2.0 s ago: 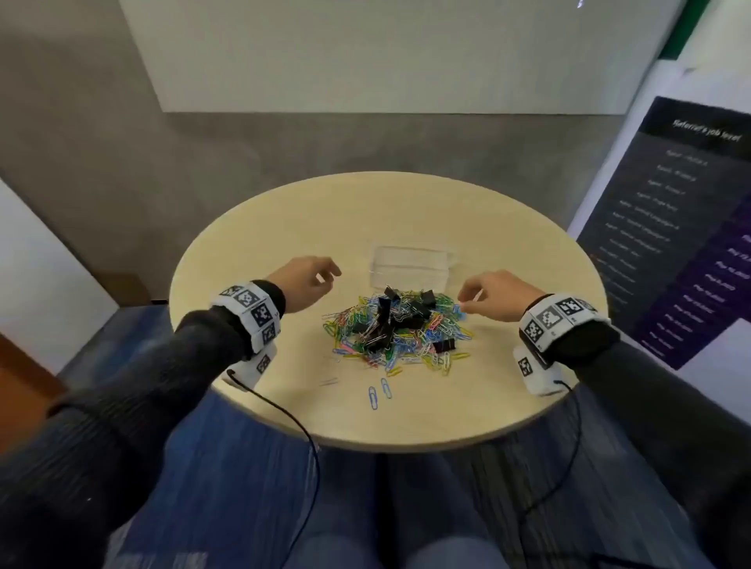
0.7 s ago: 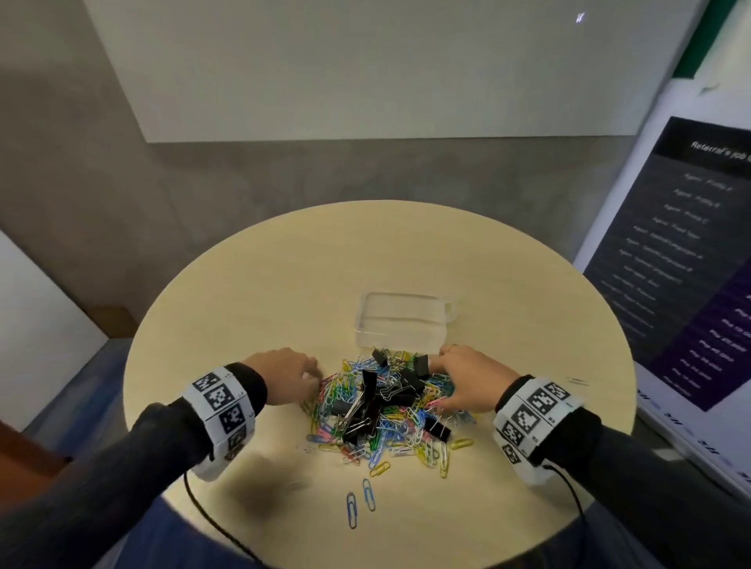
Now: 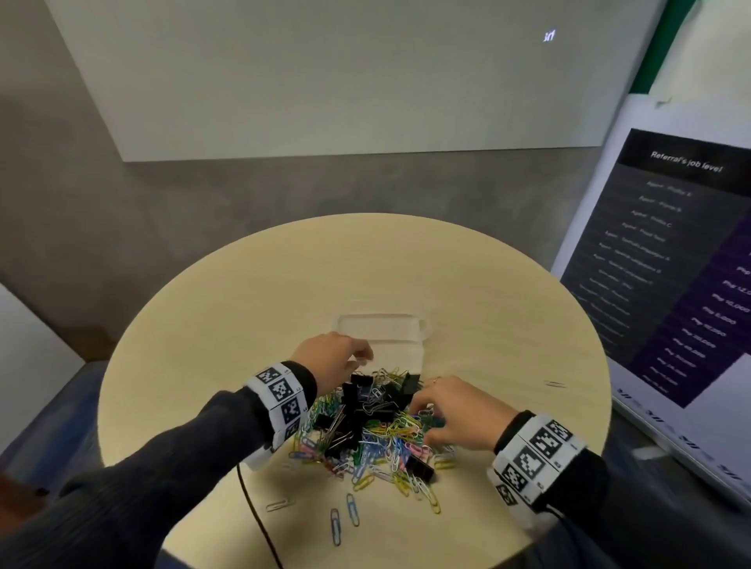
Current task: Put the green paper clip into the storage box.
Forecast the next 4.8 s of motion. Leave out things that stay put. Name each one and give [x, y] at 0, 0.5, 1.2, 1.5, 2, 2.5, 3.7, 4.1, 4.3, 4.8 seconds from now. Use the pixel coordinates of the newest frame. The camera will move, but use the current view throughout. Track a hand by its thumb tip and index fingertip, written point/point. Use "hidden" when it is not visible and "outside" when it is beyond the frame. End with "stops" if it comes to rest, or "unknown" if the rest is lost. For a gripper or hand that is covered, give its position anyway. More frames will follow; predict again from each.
black binder clip: [410, 384] [410, 384] [410, 384] [410, 384] [410, 384] [410, 384] [410, 384] [410, 384] [413, 416] [446, 396]
bunch of green paper clips: hidden [432, 428] [408, 358] [379, 365] stops
green paper clip: [555, 384] [555, 384] [555, 384] [555, 384] [553, 384] [492, 404] [432, 399] hidden hidden hidden
yellow paper clip: hidden hidden hidden hidden hidden hidden hidden [300, 401] [308, 367] [359, 362]
left hand: [361, 357]/[373, 354] [357, 341]/[360, 343] [359, 381]/[365, 378] [348, 382]/[361, 364] [296, 416]/[303, 405] [302, 419]/[305, 403] [305, 414]/[305, 402] [300, 409]/[297, 405] [304, 373]/[297, 374] [340, 375]/[339, 353]
right hand: [418, 436]/[405, 411] [418, 440]/[411, 425] [398, 357]/[396, 353] [389, 365]/[382, 355] [553, 398]/[557, 386] [506, 405]/[507, 410] [443, 405]/[443, 406] [412, 360]/[404, 349] [416, 410]/[422, 392] [444, 417]/[441, 387]

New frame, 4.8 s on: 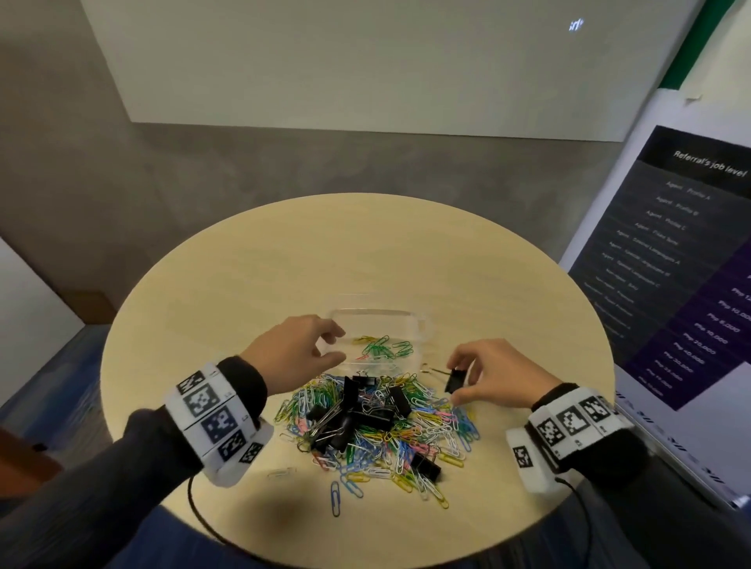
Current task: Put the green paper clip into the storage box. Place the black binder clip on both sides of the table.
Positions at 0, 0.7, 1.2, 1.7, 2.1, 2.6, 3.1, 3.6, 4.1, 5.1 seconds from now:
black binder clip: [399, 401] [399, 402] [440, 371] [471, 357] stops
large black binder clip: [350, 392] [348, 386] [289, 346] [256, 368] [245, 369] stops
small black binder clip: [364, 381] [364, 381] [364, 381] [364, 381] [364, 381] [373, 367] [446, 357] hidden hidden [437, 369]
black binder clip: hidden hidden [322, 417] [322, 417] [322, 417] [317, 415] [317, 402] [272, 404] [267, 393] [258, 391]
large black binder clip: [373, 419] [373, 419] [373, 419] [373, 419] [373, 419] [373, 419] [373, 419] [371, 417] [377, 410] [504, 392]
left hand: [347, 351]/[347, 330] [347, 388]/[359, 375] [280, 354]/[288, 334] [241, 375]/[248, 364] [262, 378]/[260, 345] [304, 458]/[335, 401] [302, 440]/[334, 389] [255, 438]/[278, 390] [253, 419]/[282, 372] [335, 450]/[363, 398]
right hand: [448, 401]/[447, 371] [401, 420]/[382, 378] [438, 385]/[428, 362] [465, 368]/[462, 346] [380, 368]/[369, 362] [377, 361]/[377, 361] [452, 351]/[453, 354] [374, 413]/[384, 403] [377, 416]/[373, 394] [513, 400]/[505, 389]

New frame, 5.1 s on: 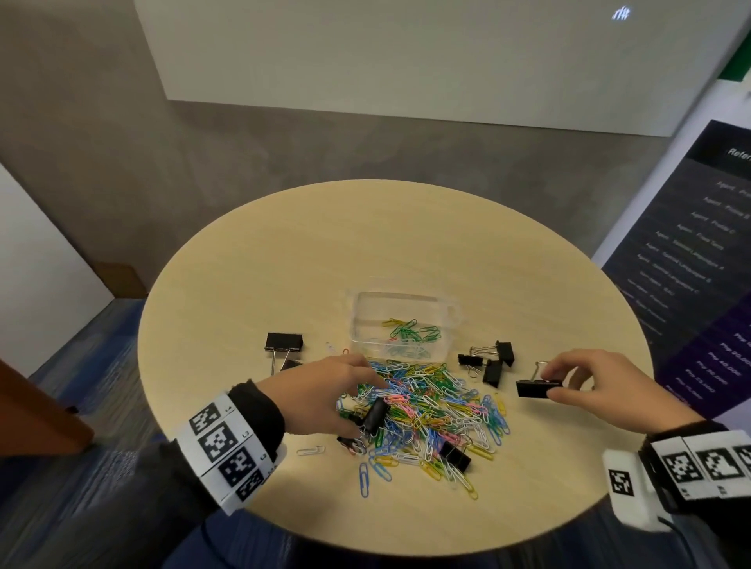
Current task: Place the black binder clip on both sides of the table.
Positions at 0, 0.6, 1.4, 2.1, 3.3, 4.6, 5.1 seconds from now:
large black binder clip: [539, 388] [523, 398] stops
black binder clip: [455, 456] [455, 456] [453, 459] [517, 371] hidden [511, 374] [511, 374]
black binder clip: [375, 415] [375, 415] [376, 412] [374, 407] [338, 368] [254, 372] [254, 369]
left hand: [367, 432]/[395, 383] [359, 449]/[392, 391] [379, 442]/[392, 388] [385, 421]/[383, 393] [341, 358]/[332, 356] [256, 361]/[261, 356] [296, 386]/[299, 361]
right hand: [548, 397]/[541, 385] [538, 420]/[526, 390] [448, 444]/[459, 442] [523, 358]/[521, 360] [427, 343]/[435, 343] [335, 386]/[329, 361] [343, 405]/[309, 393]

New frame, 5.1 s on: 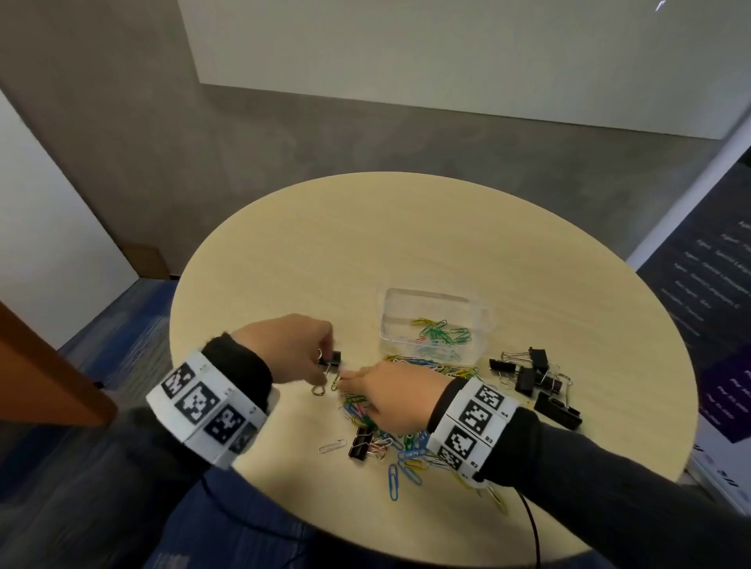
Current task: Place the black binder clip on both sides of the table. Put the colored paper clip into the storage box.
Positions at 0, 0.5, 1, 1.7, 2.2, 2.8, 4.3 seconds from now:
black binder clip: [361, 442] [374, 439] [310, 378] [307, 409] [312, 403] [318, 397] [318, 397]
left hand: [329, 383]/[331, 356] [364, 453]/[379, 421] [312, 376]/[308, 366] [300, 400]/[301, 382] [380, 388]/[398, 346] [413, 453]/[408, 397] [378, 407]/[407, 395]
right hand: [373, 404]/[338, 388] [408, 377]/[382, 381] [369, 456]/[333, 415] [369, 427]/[361, 366] [469, 364]/[452, 328] [502, 410]/[464, 363] [485, 358]/[481, 337]

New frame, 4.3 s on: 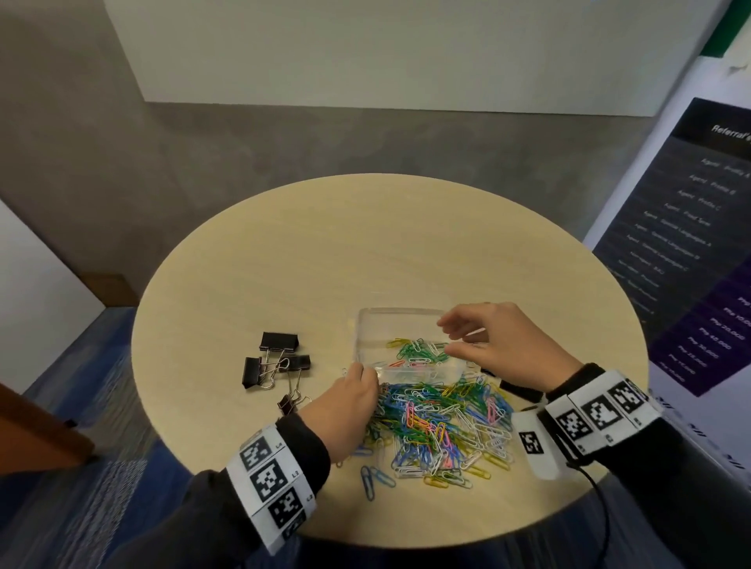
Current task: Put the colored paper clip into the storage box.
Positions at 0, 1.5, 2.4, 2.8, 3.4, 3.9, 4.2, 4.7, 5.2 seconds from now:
bunch of colored paper clips: hidden [468, 416] [459, 328] [415, 348] hidden hidden hidden hidden hidden
bunch of colored paper clips: hidden hidden hidden hidden [448, 395] [442, 321] [413, 346] hidden hidden
left hand: [347, 405]/[375, 390] [390, 381]/[405, 362] [390, 411]/[401, 400] [393, 414]/[399, 406] [393, 430]/[401, 407] stops
right hand: [444, 344]/[438, 325] [465, 435]/[443, 397] [446, 337]/[446, 328] [435, 393]/[431, 382] [449, 397]/[433, 388] [442, 317]/[429, 309] [444, 390]/[436, 369] [467, 400]/[458, 410] [433, 331]/[423, 324]

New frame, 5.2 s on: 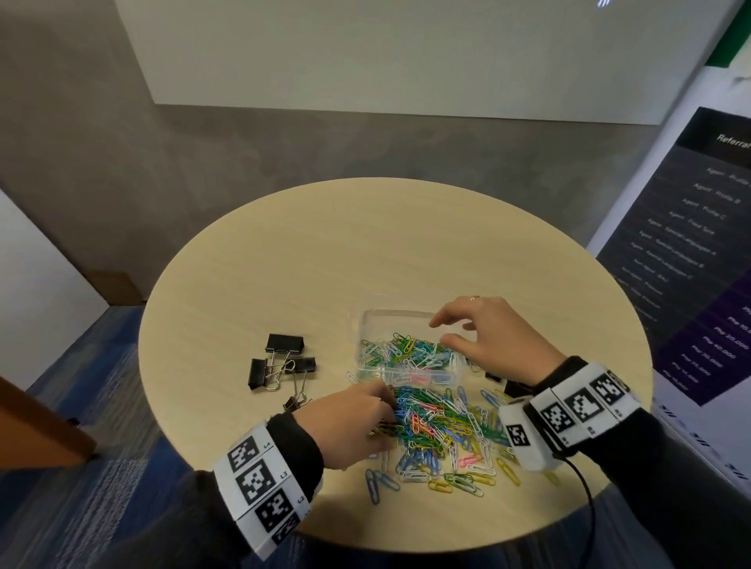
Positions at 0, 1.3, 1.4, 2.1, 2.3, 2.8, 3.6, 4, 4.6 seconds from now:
bunch of colored paper clips: hidden hidden [422, 410] [435, 346] [421, 355] hidden hidden hidden hidden
bunch of colored paper clips: hidden hidden hidden hidden hidden [412, 413] [402, 353] [401, 350] hidden
left hand: [400, 436]/[406, 412] [398, 438]/[404, 414] [398, 438]/[404, 414] [397, 439]/[404, 415] [397, 439]/[405, 416] [403, 452]/[425, 401] [411, 366]/[415, 358] [399, 324]/[411, 315] [350, 410]/[373, 378]
right hand: [439, 336]/[429, 329] [417, 396]/[414, 382] [419, 428]/[413, 398] [433, 339]/[426, 338] [441, 324]/[431, 316] [467, 379]/[452, 364] [463, 377]/[454, 366] [462, 377]/[453, 366] [463, 395]/[446, 359]

